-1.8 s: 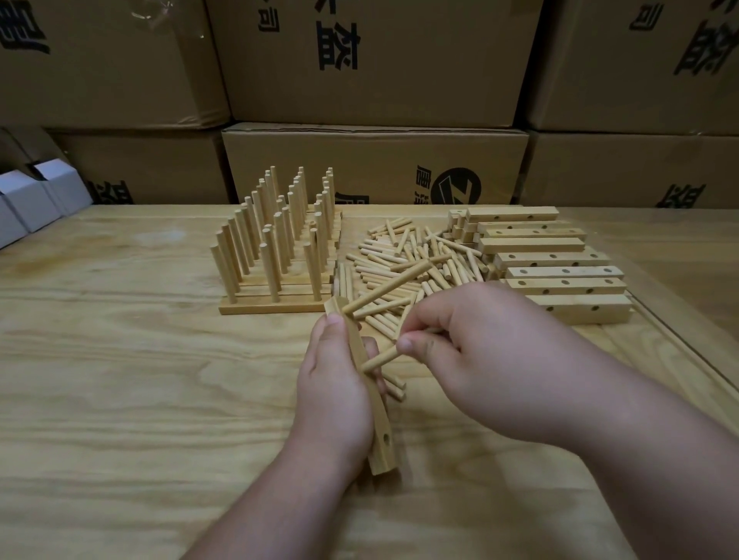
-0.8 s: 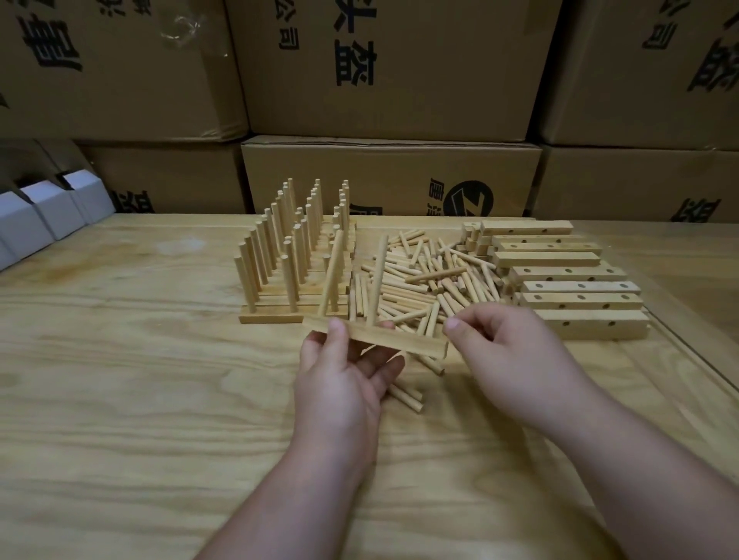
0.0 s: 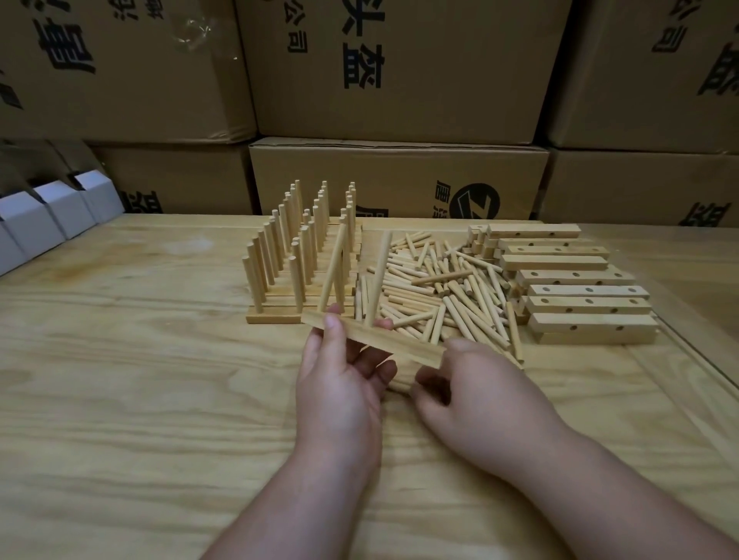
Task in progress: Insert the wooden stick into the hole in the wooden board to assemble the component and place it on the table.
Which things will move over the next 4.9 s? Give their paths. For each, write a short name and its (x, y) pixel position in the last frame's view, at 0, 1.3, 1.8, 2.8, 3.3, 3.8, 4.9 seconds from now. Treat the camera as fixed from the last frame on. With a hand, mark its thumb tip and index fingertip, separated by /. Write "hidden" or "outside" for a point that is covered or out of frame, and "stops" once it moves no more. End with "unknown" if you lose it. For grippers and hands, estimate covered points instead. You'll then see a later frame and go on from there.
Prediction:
wooden board with three holes: (374, 337) (369, 375) (362, 371) (362, 370) (367, 371) (368, 367) (357, 276)
round wooden stick: (378, 278) (412, 334) (409, 336) (412, 339) (424, 349) (411, 326) (368, 222)
round wooden stick: (406, 391) (446, 404) (434, 410) (434, 411) (444, 418) (445, 386) (416, 230)
left hand: (330, 316)/(346, 303) (328, 314)/(377, 342) (317, 307)/(374, 340) (317, 315)/(368, 342) (323, 314)/(373, 343) (323, 316)/(361, 323) (335, 322)/(392, 367)
right hand: (406, 386)/(441, 400) (431, 411)/(395, 408) (392, 420)/(418, 430) (398, 416)/(408, 430) (403, 420)/(416, 442) (438, 331)/(437, 322) (409, 284)/(409, 274)

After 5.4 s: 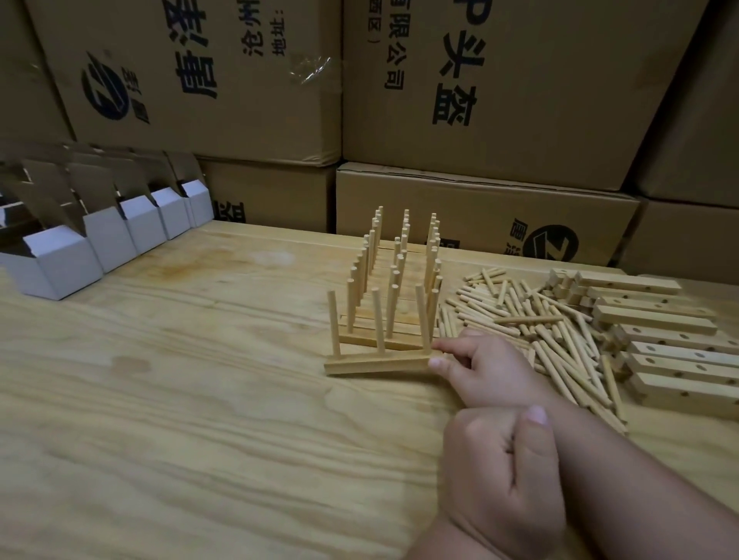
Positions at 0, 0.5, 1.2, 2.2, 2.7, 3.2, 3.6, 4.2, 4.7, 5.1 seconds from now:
wooden board with three holes: (691, 390) (691, 390) (691, 390) (691, 390) (691, 390) (691, 390) (691, 390) (686, 389) (687, 390) (686, 374)

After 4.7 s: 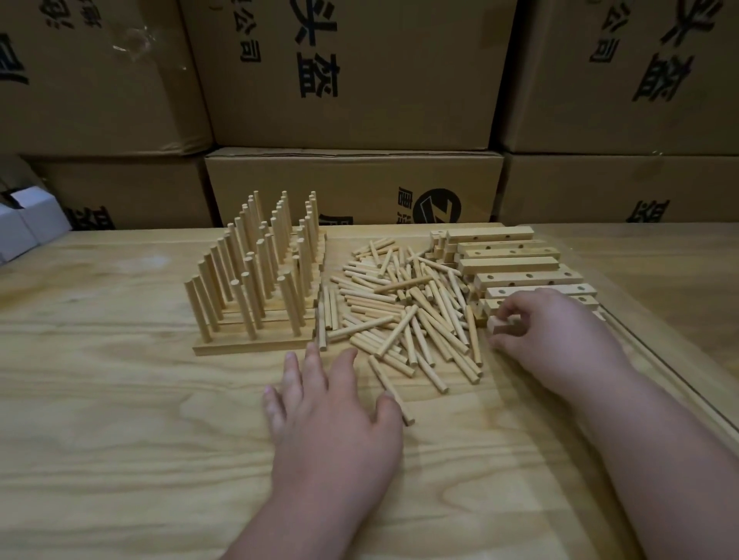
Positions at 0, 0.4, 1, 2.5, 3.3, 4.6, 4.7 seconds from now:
wooden board with three holes: (537, 322) (532, 308) (376, 336) (299, 333) (298, 331) (336, 334) (361, 339)
left hand: (382, 382)/(346, 332) (389, 380)/(369, 337) (412, 368)/(383, 319) (317, 358)/(323, 329) (318, 355)/(323, 328) (339, 341)/(349, 338) (365, 345)/(367, 344)
right hand: (485, 335)/(493, 317) (495, 311)/(494, 302) (389, 302)/(394, 303) (349, 303)/(357, 294) (378, 276)/(373, 262) (407, 264)/(395, 268) (435, 230)/(424, 242)

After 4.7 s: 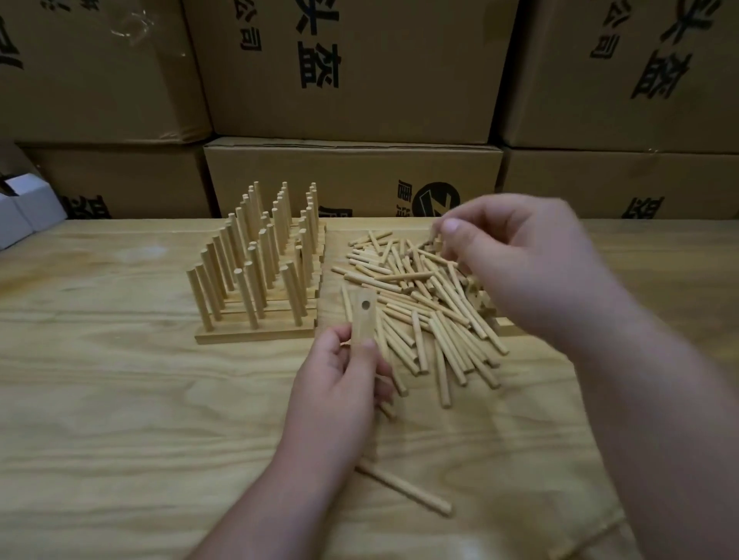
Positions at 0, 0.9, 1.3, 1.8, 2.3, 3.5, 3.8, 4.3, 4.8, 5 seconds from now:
wooden board with three holes: (364, 329) (368, 336) (361, 330) (334, 367) (350, 378) (363, 414) (369, 421) (374, 427) (376, 360) (357, 355)
round wooden stick: (404, 487) (488, 465) (534, 480) (403, 285) (407, 310) (408, 342) (388, 347) (392, 349) (422, 306) (403, 288)
round wooden stick: (589, 535) (589, 535) (543, 496) (436, 425) stops
left hand: (368, 335)/(370, 333) (380, 341)/(369, 331) (372, 337)/(366, 327) (326, 323)/(336, 327) (333, 317)/(373, 333) (347, 323)/(377, 383) (352, 328)/(383, 373) (363, 332)/(387, 375) (369, 326)/(402, 359) (348, 320)/(379, 355)
right hand: (440, 221)/(430, 233) (497, 481)/(501, 458) (544, 506)/(542, 488) (403, 294)/(393, 289) (397, 313)/(396, 320) (386, 337)/(391, 348) (382, 339)/(412, 366) (386, 342)/(416, 373) (404, 300)/(409, 324) (425, 278)/(425, 292)

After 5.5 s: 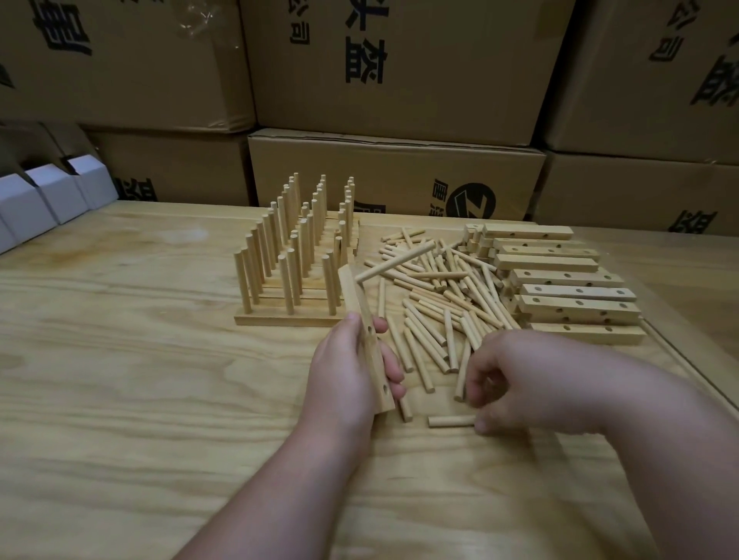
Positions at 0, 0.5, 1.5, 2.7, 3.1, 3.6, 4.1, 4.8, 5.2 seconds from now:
wooden board with three holes: (367, 338) (383, 339) (392, 349) (358, 326) (354, 327) (362, 326) stops
round wooden stick: (395, 261) (419, 263) (438, 279) (379, 244) (370, 244) (392, 250) (387, 252) (404, 260) (399, 260)
round wooden stick: (471, 420) (445, 331) (445, 343) (402, 298) (394, 297) (413, 307) (406, 310) (420, 321) (416, 316)
round wooden stick: hidden hidden hidden (456, 325) (417, 367) (424, 367) (418, 375) (410, 389) (425, 376)
left hand: (349, 311)/(387, 330) (365, 312)/(402, 334) (384, 321)/(408, 374) (340, 313)/(386, 332) (338, 312)/(385, 316) (353, 311)/(387, 314) (339, 314)/(384, 311) (356, 315)/(385, 348) (353, 312)/(378, 335)
right hand: (465, 430)/(468, 406) (435, 331)/(440, 342) (416, 331)/(428, 360) (480, 339)/(484, 354) (448, 362)/(448, 363) (402, 381)/(409, 378) (389, 376)/(401, 393) (396, 383)/(427, 410) (394, 387)/(421, 403)

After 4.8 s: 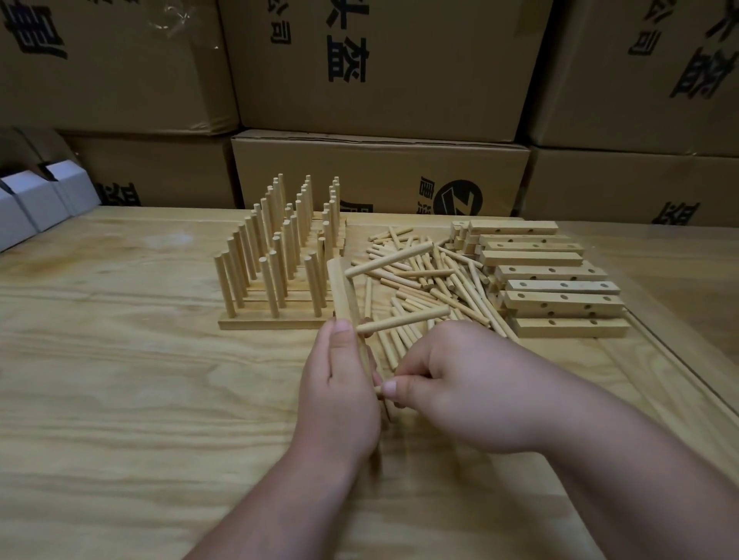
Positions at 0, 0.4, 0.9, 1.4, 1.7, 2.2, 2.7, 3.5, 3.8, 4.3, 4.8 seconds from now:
wooden board with three holes: (350, 330) (348, 329) (360, 331) (375, 311) (374, 308) (351, 306) hidden hidden hidden (270, 333) (270, 333)
round wooden stick: (389, 259) (384, 259) (404, 267) (321, 248) (318, 246) (295, 244) hidden hidden hidden (217, 297) (217, 297)
round wooden stick: (402, 320) (399, 316) (415, 327) (386, 261) (385, 256) (361, 252) hidden hidden hidden (267, 298) (267, 298)
round wooden stick: (395, 389) (410, 376) (403, 394) (447, 267) (445, 265) (418, 256) hidden hidden hidden (313, 297) (313, 297)
left hand: (338, 316)/(367, 349) (335, 313)/(361, 335) (352, 317)/(374, 315) (369, 311)/(379, 320) (366, 308)/(377, 320) (462, 403)/(442, 429) unknown
right hand: (378, 384)/(411, 410) (377, 388)/(405, 403) (388, 388)/(409, 417) (443, 322)/(442, 292) (430, 324)/(437, 307) (409, 314)/(406, 300) unknown

